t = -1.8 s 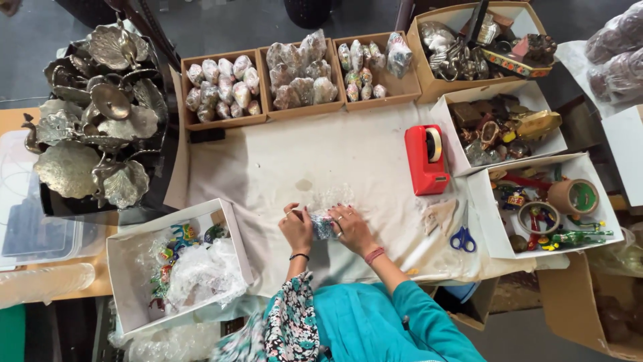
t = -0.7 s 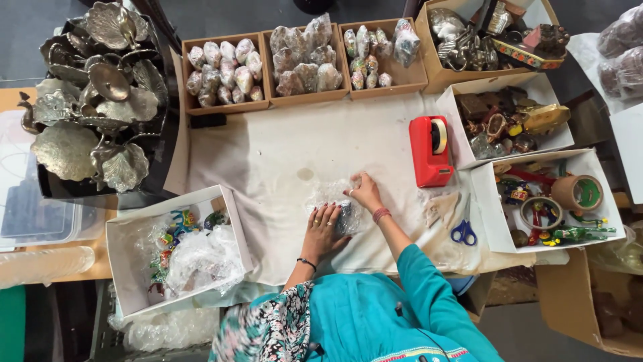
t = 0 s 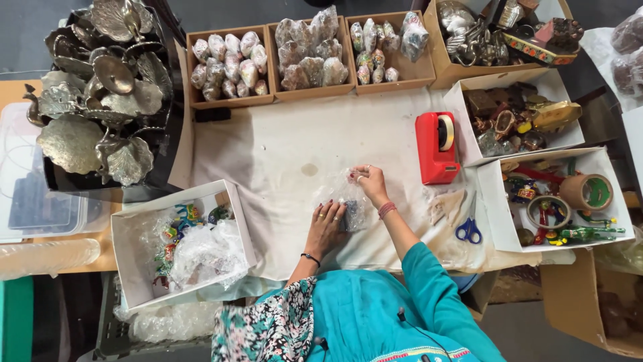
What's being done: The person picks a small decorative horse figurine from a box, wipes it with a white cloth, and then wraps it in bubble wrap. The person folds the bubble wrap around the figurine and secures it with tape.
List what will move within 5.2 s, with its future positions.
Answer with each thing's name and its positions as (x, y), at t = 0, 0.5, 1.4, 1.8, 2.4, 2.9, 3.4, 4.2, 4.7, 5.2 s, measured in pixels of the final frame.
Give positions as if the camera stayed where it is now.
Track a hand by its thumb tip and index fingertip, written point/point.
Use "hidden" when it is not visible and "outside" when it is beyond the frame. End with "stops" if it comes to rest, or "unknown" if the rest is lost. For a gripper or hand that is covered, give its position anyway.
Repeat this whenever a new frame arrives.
bubble-wrapped horse figurine: (348, 210) (347, 213) (333, 219) (335, 221) (334, 220) (346, 223) (341, 227) (340, 136) (342, 152) (345, 154)
left hand: (346, 233)/(344, 204) (349, 231)/(342, 201) (332, 238)/(326, 221) (327, 241)/(324, 213) (322, 238)/(328, 232) (316, 237)/(317, 207) (347, 247)/(348, 228) (349, 151)/(345, 137) (349, 155)/(342, 145) (354, 157)/(346, 145)
right hand: (355, 175)/(352, 168) (349, 195)/(347, 193) (346, 231)/(343, 230) (345, 232)/(342, 232) (342, 241)/(342, 230) (366, 236)/(357, 232) (372, 226)/(371, 223) (344, 145)/(349, 128) (359, 149)/(361, 144) (368, 147)/(366, 142)

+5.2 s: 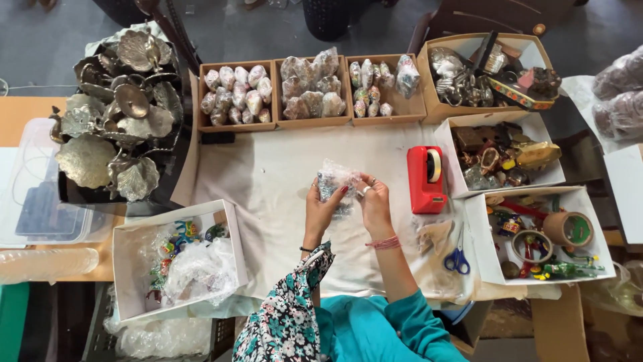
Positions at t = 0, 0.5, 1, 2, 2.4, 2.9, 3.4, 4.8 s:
bubble-wrapped horse figurine: (337, 185) (324, 187) (324, 190) (333, 198) (322, 200) (321, 202) (320, 205) (305, 197)
left hand: (344, 188)/(337, 177) (330, 188)/(327, 180) (331, 192)/(327, 179) (346, 209)/(339, 197) (333, 199)/(329, 190) (333, 197)/(330, 189) (322, 201)/(329, 189) (297, 182)/(300, 186)
right hand: (359, 179)/(357, 175) (347, 196)/(341, 186) (343, 191)/(341, 176) (346, 189)/(346, 184) (335, 200)/(332, 196) (336, 208)/(326, 197) (333, 216)/(323, 198) (449, 190)/(460, 186)

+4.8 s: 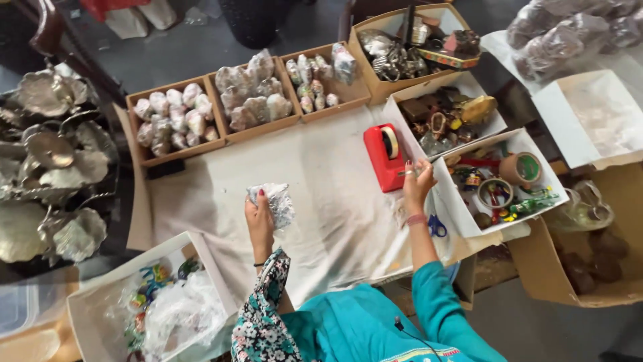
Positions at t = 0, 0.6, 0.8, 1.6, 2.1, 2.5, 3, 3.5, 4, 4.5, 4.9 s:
bubble-wrapped horse figurine: (273, 205) (277, 203) (276, 203) (294, 196) (288, 190) (290, 190) (291, 192) (285, 191) (289, 213) (295, 208) (290, 204)
left hand: (262, 192)/(265, 196) (265, 189)/(268, 192) (264, 189)/(267, 192) (285, 189)/(284, 186) (286, 190)/(285, 180) (283, 193)/(283, 180) (278, 194)/(279, 177) (263, 194)/(264, 178) (248, 217)/(268, 184) (294, 215)/(295, 198) (285, 201)/(283, 192)
right hand: (408, 164)/(417, 158) (407, 164)/(405, 166) (412, 172)/(410, 174) (322, 193)/(318, 190) (299, 189)/(295, 184) (292, 192)/(302, 180) (302, 207)/(312, 195) (302, 200)/(300, 185) (313, 210)/(311, 203) (325, 200)/(320, 170) (326, 173)/(326, 168)

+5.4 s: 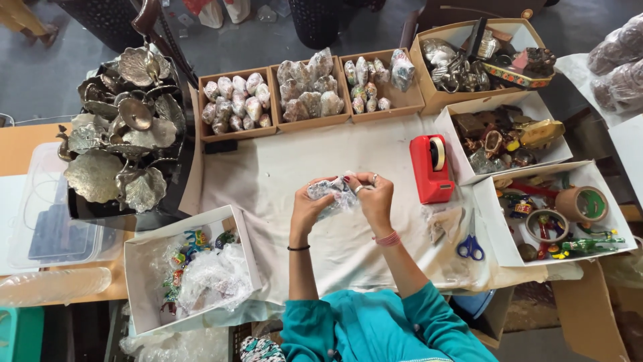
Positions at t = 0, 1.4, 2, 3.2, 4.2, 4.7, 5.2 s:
bubble-wrapped horse figurine: (333, 195) (341, 198) (340, 196) (340, 200) (341, 196) (342, 185) (332, 188)
left hand: (337, 198)/(335, 180) (335, 183)/(341, 181) (333, 179)/(338, 178) (318, 180)/(335, 180) (336, 184)/(331, 175) (354, 195)/(346, 173) (339, 184)/(340, 177)
right hand: (346, 179)/(345, 179) (347, 188)/(350, 178) (364, 182)/(358, 173) (348, 184)/(344, 177) (348, 189)/(347, 179) (359, 173)/(362, 166) (351, 189)/(348, 172)

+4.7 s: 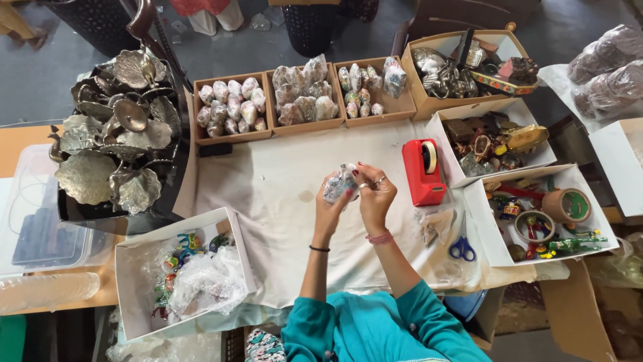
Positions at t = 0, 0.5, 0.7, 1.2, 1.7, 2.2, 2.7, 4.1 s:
bubble-wrapped horse figurine: (340, 185) (330, 188) (327, 190) (318, 188) (291, 189) (292, 189) (317, 185) (335, 192)
left hand: (351, 195)/(343, 174) (336, 183)/(337, 177) (338, 184)/(333, 178) (326, 179)/(326, 177) (298, 179)/(295, 176) (294, 180)/(295, 177) (322, 175)/(323, 172) (351, 187)/(338, 180)
right hand: (356, 173)/(359, 167) (349, 187)/(346, 172) (348, 196)/(342, 173) (409, 175)/(382, 167) (450, 178)/(452, 179) (447, 176)/(447, 175) (446, 196)/(443, 195) (358, 182)/(356, 174)

